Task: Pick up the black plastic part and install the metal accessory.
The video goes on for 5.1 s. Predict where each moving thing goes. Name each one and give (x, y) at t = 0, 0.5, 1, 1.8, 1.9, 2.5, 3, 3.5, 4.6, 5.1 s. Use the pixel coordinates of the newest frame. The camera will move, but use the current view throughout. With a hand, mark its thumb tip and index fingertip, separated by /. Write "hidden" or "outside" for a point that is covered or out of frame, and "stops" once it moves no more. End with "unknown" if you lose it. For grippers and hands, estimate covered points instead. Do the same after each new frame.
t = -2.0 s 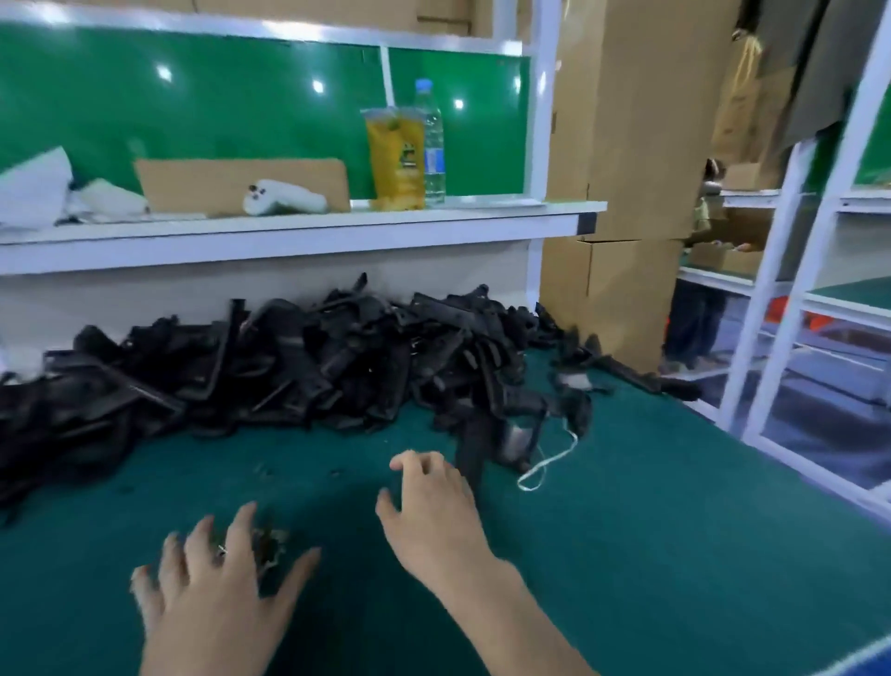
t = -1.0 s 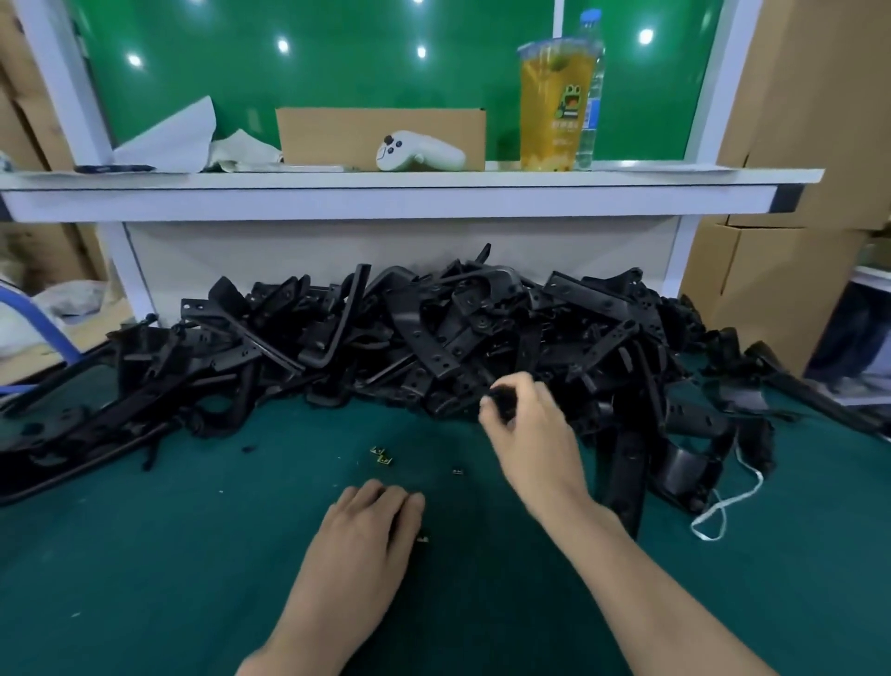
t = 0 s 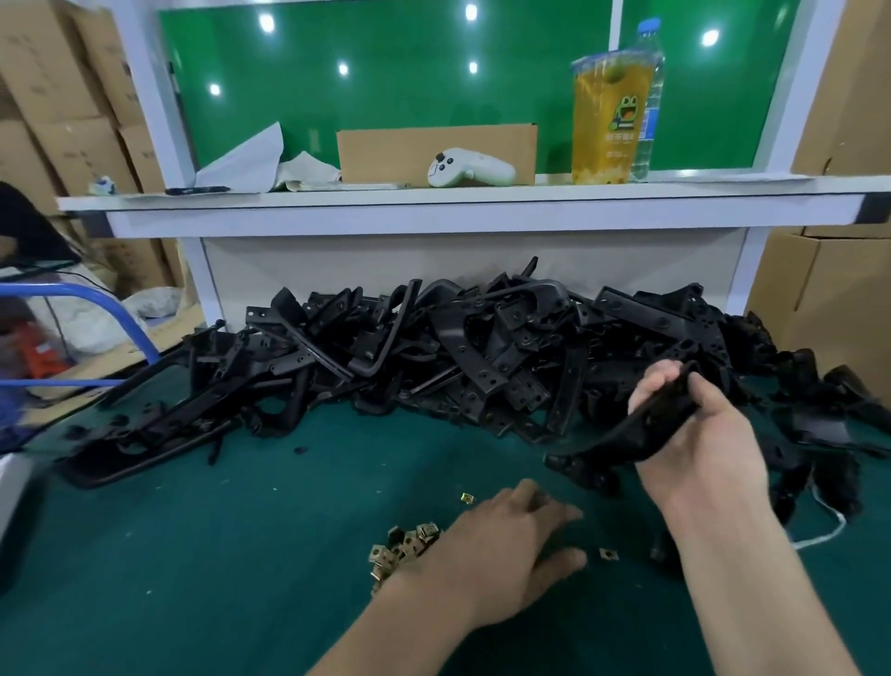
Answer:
black curved plastic bracket: (633, 435) (601, 459) (604, 507) (523, 454) (539, 448) (536, 498) (561, 495) (560, 495) (550, 501) (551, 502)
left hand: (579, 552)/(578, 509) (497, 527)/(510, 518) (512, 514)/(519, 474) (451, 472)/(456, 445) (470, 486)/(475, 463) (446, 481)/(456, 451) (432, 486)/(434, 453) (419, 473)/(431, 454) (417, 480)/(424, 460) (436, 480)/(441, 464)
right hand: (680, 370)/(662, 358) (627, 393)/(608, 381) (614, 432)/(597, 422) (584, 439)/(570, 431) (598, 429)/(582, 410) (542, 446)/(536, 433) (571, 437)/(561, 425) (570, 435)/(561, 424) (555, 438)/(546, 425) (556, 437)/(546, 425)

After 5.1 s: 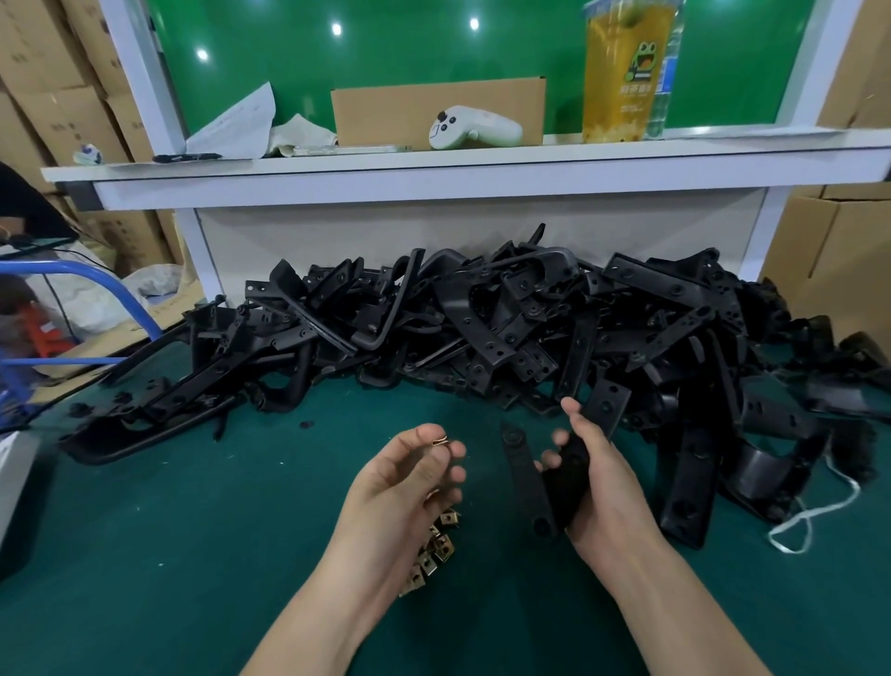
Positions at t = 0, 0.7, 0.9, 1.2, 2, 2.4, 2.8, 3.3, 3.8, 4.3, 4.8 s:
small brass metal clip: (441, 440) (458, 445) (462, 448) (492, 475) (493, 481) (498, 481) (493, 477) (484, 482) (515, 474) stops
left hand: (445, 454)/(450, 438) (449, 451)/(462, 449) (453, 451)/(468, 454) (480, 478)/(492, 479) (479, 479)/(492, 479) (487, 476)/(498, 482) (505, 473)/(523, 498) (508, 480)/(500, 536) (502, 478)/(499, 478) (462, 499)/(457, 488) (397, 442)/(412, 434)
right hand: (566, 409)/(556, 397) (557, 410)/(545, 397) (557, 410)/(545, 397) (552, 410)/(540, 397) (548, 412)/(538, 396) (551, 411)/(542, 397) (560, 409)/(552, 393) (548, 416)/(540, 396) (555, 414)/(554, 405) stops

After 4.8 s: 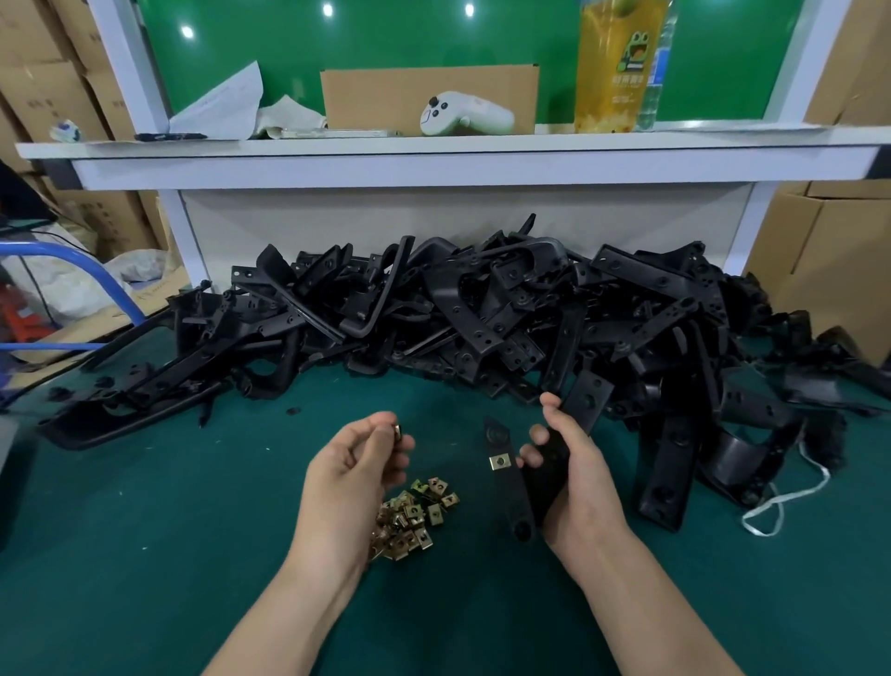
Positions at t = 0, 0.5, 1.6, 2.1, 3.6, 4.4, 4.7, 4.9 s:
small brass metal clip: (397, 432) (402, 428) (387, 416) (420, 421) (508, 502) (509, 515) stops
left hand: (385, 427)/(399, 420) (387, 435)/(404, 414) (389, 426)/(414, 403) (417, 439)/(431, 405) (499, 497)/(506, 509) (498, 514)/(509, 525) stops
right hand: (540, 402)/(538, 395) (539, 403)/(537, 395) (538, 402)/(536, 394) (540, 403)/(537, 394) (555, 401)/(551, 393) (553, 405)/(555, 408) (558, 407)/(558, 408) (561, 410)/(562, 410)

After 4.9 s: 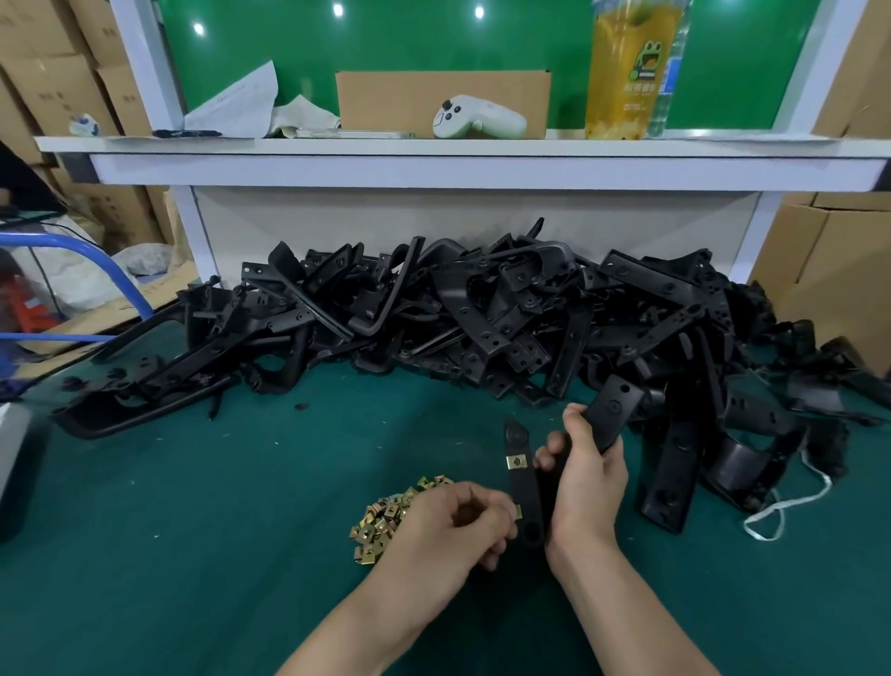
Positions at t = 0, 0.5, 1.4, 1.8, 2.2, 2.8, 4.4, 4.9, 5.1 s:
black curved plastic bracket: (550, 477) (558, 474) (556, 473) (550, 466) (523, 443) (524, 441) (541, 420) (534, 445) (533, 446)
small brass metal clip: (517, 461) (525, 449) (516, 449) (510, 440) (493, 408) (491, 409) (587, 476) (485, 386) (486, 389)
small brass metal clip: (518, 513) (514, 493) (518, 496) (507, 485) (480, 450) (475, 451) (533, 483) (451, 417) (451, 423)
left hand: (499, 509)/(515, 519) (523, 487)/(527, 505) (545, 498)/(513, 540) (534, 490)/(505, 530) (509, 472)/(477, 491) (501, 472)/(475, 486) (536, 504)/(534, 474) (453, 438)/(456, 418) (472, 448)/(450, 420)
right hand: (567, 411)/(568, 411) (579, 407)/(579, 412) (575, 409)/(577, 410) (564, 408)/(564, 411) (520, 418)/(522, 399) (527, 417)/(530, 398) (550, 402)/(519, 371) (472, 434)/(452, 410) (472, 437)/(452, 412)

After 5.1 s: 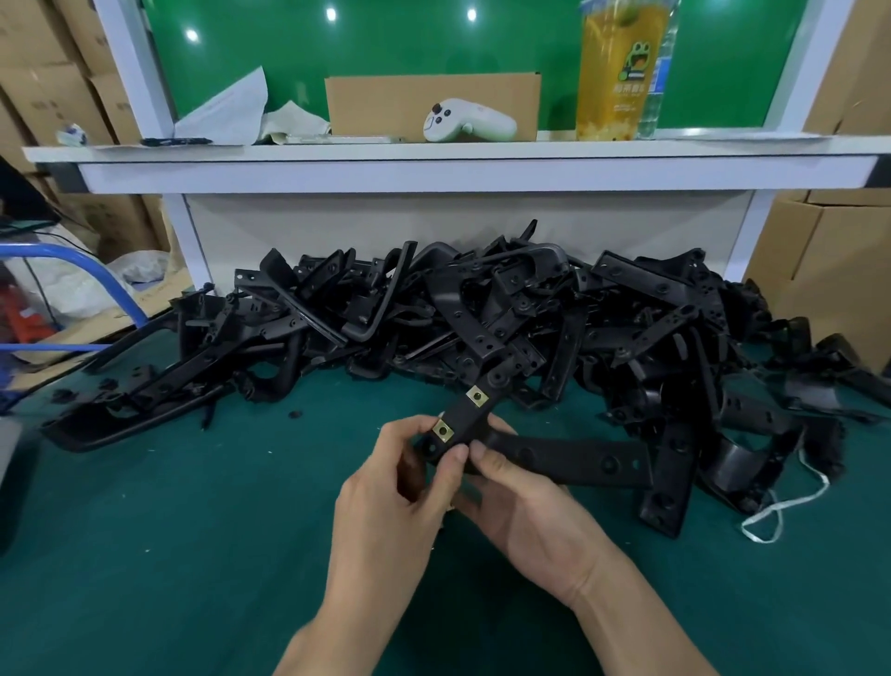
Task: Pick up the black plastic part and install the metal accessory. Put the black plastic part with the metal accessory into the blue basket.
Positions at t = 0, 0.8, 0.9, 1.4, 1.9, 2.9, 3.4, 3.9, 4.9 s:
black curved plastic bracket: (526, 453) (530, 456) (529, 456) (527, 452) (479, 446) (624, 548) hidden hidden hidden
small brass metal clip: (477, 396) (496, 402) (496, 402) (486, 403) (511, 465) (701, 601) hidden hidden hidden
small brass metal clip: (443, 431) (461, 445) (460, 444) (449, 439) (465, 486) hidden hidden hidden hidden
left hand: (464, 457)/(442, 428) (477, 467)/(457, 441) (478, 468)/(455, 441) (470, 469)/(451, 441) (471, 494)/(464, 485) (680, 657)/(692, 668) unknown
right hand: (465, 445)/(444, 419) (474, 452)/(430, 434) (472, 452)/(429, 434) (470, 447)/(450, 418) (495, 429)/(443, 440) (669, 546)/(608, 537) unknown

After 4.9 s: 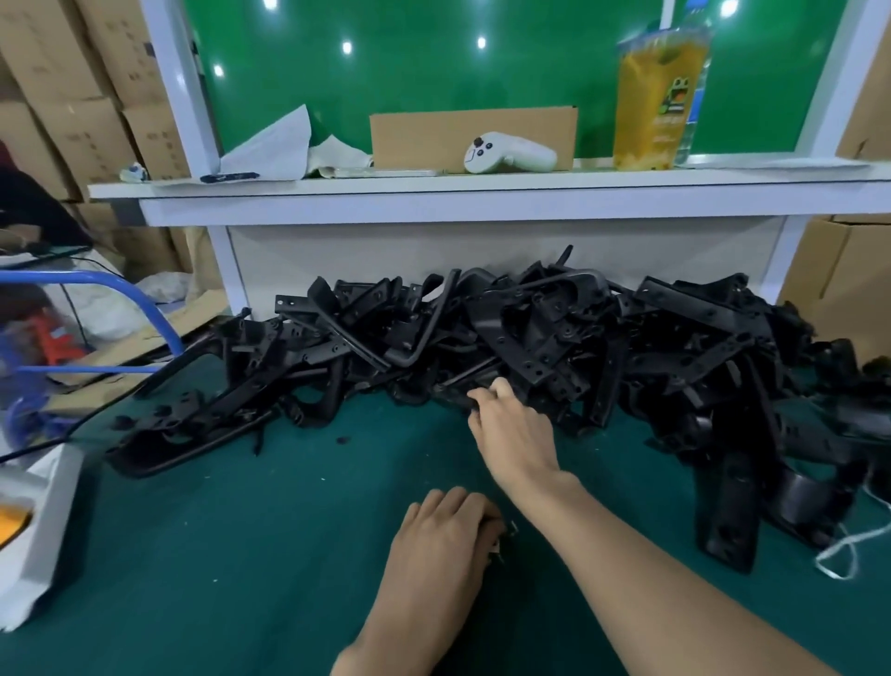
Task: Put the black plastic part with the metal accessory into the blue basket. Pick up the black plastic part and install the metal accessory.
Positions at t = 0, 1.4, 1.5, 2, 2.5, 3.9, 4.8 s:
black curved plastic bracket: (466, 394) (571, 493) (572, 487) (590, 501) (586, 510) (581, 510) (577, 510)
small brass metal clip: hidden (468, 472) (466, 470) (459, 470) (438, 468) (469, 471) (466, 469)
left hand: (498, 507)/(501, 505) (467, 483)/(476, 458) (464, 480)/(471, 457) (452, 470)/(466, 465) (437, 464)/(449, 461) (466, 483)/(478, 459) (464, 484)/(474, 457)
right hand: (477, 405)/(476, 387) (572, 471)/(561, 449) (573, 470)/(567, 434) (564, 498)/(573, 427) (549, 498)/(552, 450) (528, 518)/(560, 440) (527, 519)/(557, 444)

